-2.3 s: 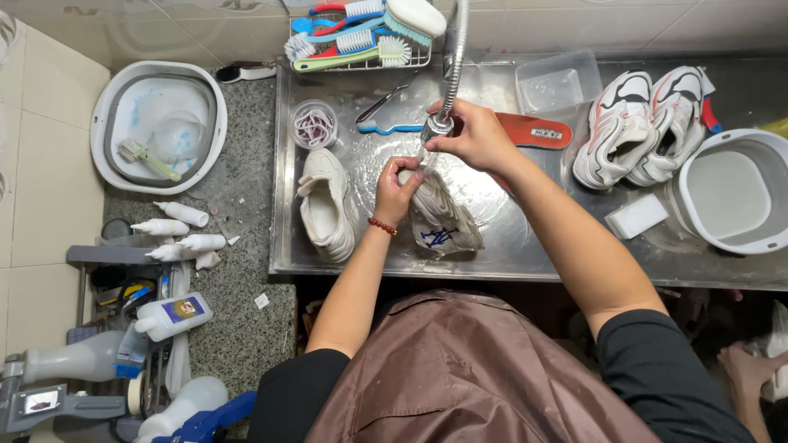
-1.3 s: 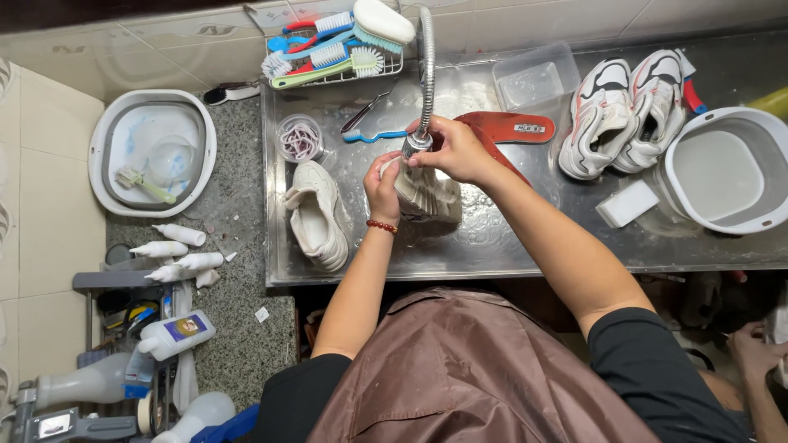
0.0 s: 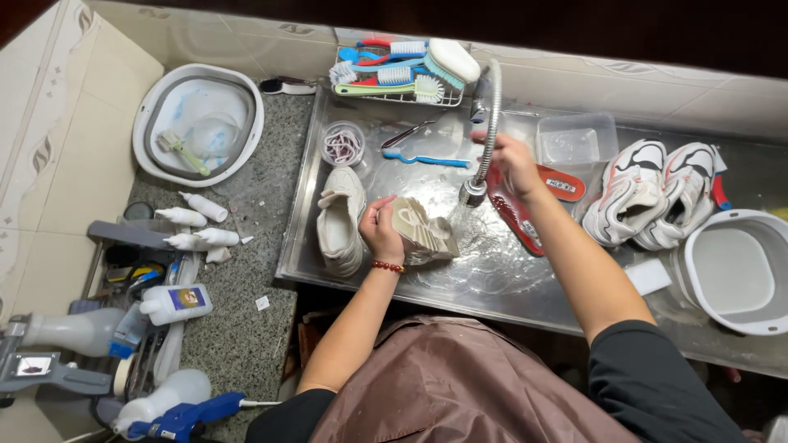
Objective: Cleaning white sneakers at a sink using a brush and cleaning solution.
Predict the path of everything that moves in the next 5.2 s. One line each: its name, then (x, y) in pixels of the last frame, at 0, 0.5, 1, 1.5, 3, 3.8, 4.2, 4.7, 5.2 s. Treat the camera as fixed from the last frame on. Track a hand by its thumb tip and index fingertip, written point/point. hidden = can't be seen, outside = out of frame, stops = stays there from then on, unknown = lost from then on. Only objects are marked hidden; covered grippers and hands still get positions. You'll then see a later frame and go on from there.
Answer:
white sneaker with beige sole: (421, 231) (430, 245) (415, 235) (413, 239) (409, 246) (415, 244) (409, 243) stops
white and teal oval scrub brush: (452, 63) (442, 65) (460, 227) (457, 221) (475, 152) (531, 214) (560, 208) (536, 192) (501, 196)
pair of red insoles: (532, 201) (532, 201) (532, 201) (532, 201) (532, 201) (533, 191) (529, 179) (496, 160) (465, 137)
left hand: (389, 206)/(395, 200) (442, 233)/(445, 225) (398, 219)/(399, 212) (387, 221)/(390, 214) (391, 228)/(391, 220) (388, 226)/(388, 217) (381, 229)/(382, 220) (381, 233)/(380, 223) (385, 232)/(387, 220)
right hand: (493, 158)/(476, 134) (449, 91)/(452, 62) (474, 231)/(459, 215) (466, 210)/(458, 212) (470, 173)/(472, 122) (521, 220)/(536, 211) (552, 213)/(561, 194) (540, 171)/(536, 177) (511, 175)/(499, 178)

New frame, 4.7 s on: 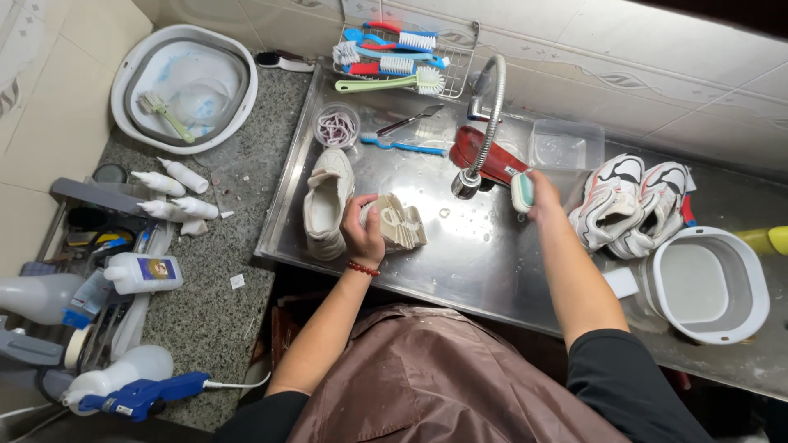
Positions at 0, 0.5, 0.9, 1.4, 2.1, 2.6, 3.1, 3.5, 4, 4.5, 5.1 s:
white sneaker with beige sole: (398, 223) (400, 226) (409, 224) (422, 222) (439, 234) (433, 235) (403, 222) (394, 222) (386, 223) stops
white and teal oval scrub brush: (522, 192) (489, 193) (476, 233) (467, 250) stops
pair of red insoles: (488, 156) (457, 131) stops
yellow bottle with green cap: (773, 240) (773, 240) (773, 240) (773, 240) outside outside (566, 276) (538, 263) (543, 250) (543, 253) (550, 263)
left hand: (375, 210)/(375, 201) (379, 210)/(381, 199) (384, 205)/(389, 194) (395, 201)/(399, 188) (422, 216)/(420, 205) (420, 211)/(420, 199) (392, 200)/(395, 191) (379, 203)/(385, 193) (368, 202)/(374, 191) (361, 201)/(369, 190) (361, 204)/(369, 192)
right hand: (530, 170)/(525, 176) (502, 170)/(490, 173) (481, 228)/(486, 211) (519, 245)/(533, 231) outside outside (549, 266)/(571, 262) (519, 268)/(540, 255) (522, 246)/(520, 241) (522, 254)/(520, 251) (539, 267)/(529, 246)

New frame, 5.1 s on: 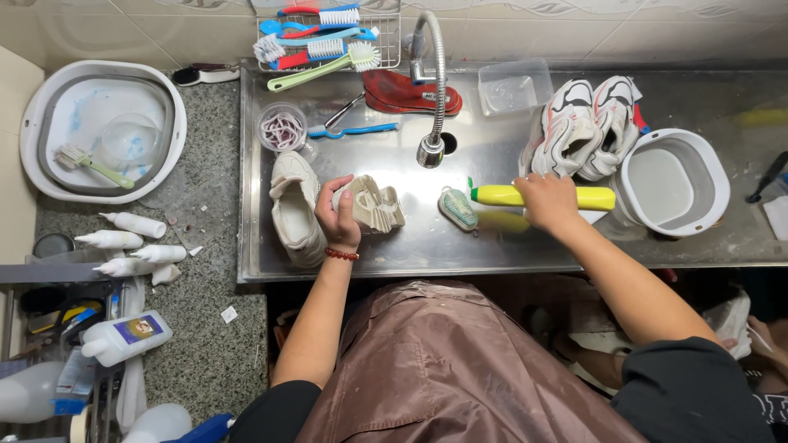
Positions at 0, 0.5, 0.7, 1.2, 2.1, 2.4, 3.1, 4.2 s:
white sneaker with beige sole: (374, 206) (376, 207) (376, 208) (380, 202) (418, 206) (423, 212) (419, 209) (434, 184)
white and teal oval scrub brush: (458, 209) (458, 209) (458, 209) (458, 209) (440, 192) (439, 184) (478, 133) (419, 81)
yellow bottle with green cap: (542, 197) (545, 124) (544, 105) stops
left hand: (346, 193)/(349, 179) (352, 196)/(353, 183) (352, 196)/(352, 183) (349, 193)/(355, 180) (399, 179)/(411, 177) (398, 184)/(414, 180) (355, 181)/(371, 173) (382, 147)/(391, 142)
right hand: (531, 204)/(517, 186) (534, 125)/(561, 110) (535, 104)/(556, 96) (483, 184)/(500, 168) (468, 183)/(457, 183) (453, 187)/(455, 157) (510, 111)/(469, 112) (433, 47)/(421, 59)

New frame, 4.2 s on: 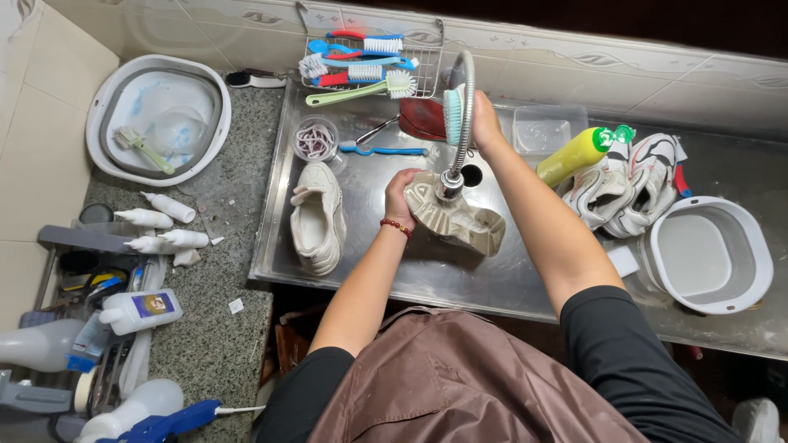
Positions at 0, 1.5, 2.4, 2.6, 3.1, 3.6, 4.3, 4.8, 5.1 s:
white sneaker with beige sole: (454, 217) (423, 237) (414, 242) (404, 250) (406, 247) (390, 255) (382, 250) stops
white and teal oval scrub brush: (456, 116) (464, 228) (453, 235) (432, 229) (478, 267) (476, 269) stops
white shoelace: hidden hidden (480, 213) (480, 213) (480, 213) (445, 211) (457, 193) (439, 143) (445, 143)
left hand: (409, 174)/(419, 170) (407, 206)/(418, 207) (394, 216)/(406, 214) (390, 219)/(401, 217) (372, 225)/(384, 223) (361, 237)/(371, 231) (354, 229)/(364, 224) stops
right hand: (472, 88)/(460, 97) (444, 234)/(460, 207) (437, 235)/(450, 210) (419, 241)/(432, 208) (491, 247)/(485, 241) (437, 238)/(442, 216) (468, 171)/(470, 169) (449, 120)/(448, 115) (473, 112)/(468, 113)

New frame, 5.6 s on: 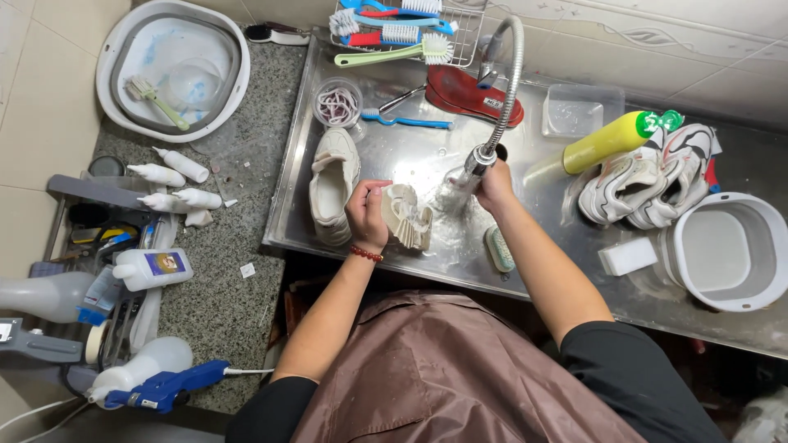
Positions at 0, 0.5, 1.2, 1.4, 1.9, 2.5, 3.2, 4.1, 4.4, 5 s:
white sneaker with beige sole: (406, 218) (412, 222) (411, 221) (410, 221) (405, 224) (403, 223) (389, 230) (422, 211) (431, 208) (437, 201)
white shoelace: (458, 188) (446, 190) (460, 198) (461, 194) (476, 124) (400, 112) (314, 98) (335, 85) (346, 80) (358, 85)
left hand: (376, 189)/(387, 186) (384, 195)/(396, 190) (382, 193)/(394, 189) (380, 193)/(392, 189) (376, 196)/(386, 192) (377, 195)/(388, 191) (371, 211)/(380, 205) (328, 97)/(329, 90) (342, 105)/(338, 87) (345, 95)/(347, 91)
right hand: (476, 153)/(473, 156) (452, 219)/(443, 180) (463, 177)/(457, 176) (458, 169)/(461, 176) (469, 113)/(483, 72) (487, 162)/(485, 165) (343, 96)/(347, 69) (437, 248)/(447, 185) (441, 244)/(460, 186) (439, 237)/(461, 180)

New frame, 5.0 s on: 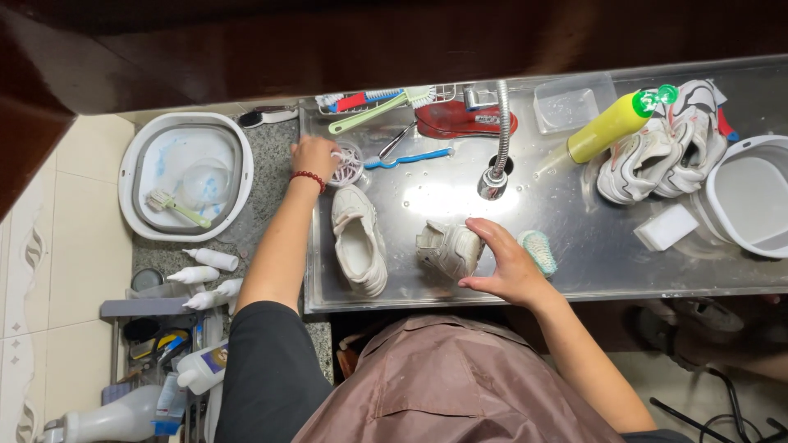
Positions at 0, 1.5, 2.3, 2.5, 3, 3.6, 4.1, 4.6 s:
white sneaker with beige sole: (449, 249) (442, 259) (435, 257) (436, 258) (434, 261) (432, 260) (428, 260) (431, 267)
left hand: (337, 162)/(338, 157) (340, 169)/(351, 162) (334, 174)/(339, 162) (335, 179)/(339, 172) (337, 180)/(342, 177) (342, 167)/(345, 157) (317, 159)/(322, 153) (326, 168)/(336, 162)
right hand: (462, 284)/(468, 223) (447, 296)/(459, 240) (443, 298)/(457, 239) (441, 296)/(458, 239) (438, 296)/(454, 240) (436, 297)/(451, 240) (434, 300)/(448, 243) (436, 308)/(453, 252)

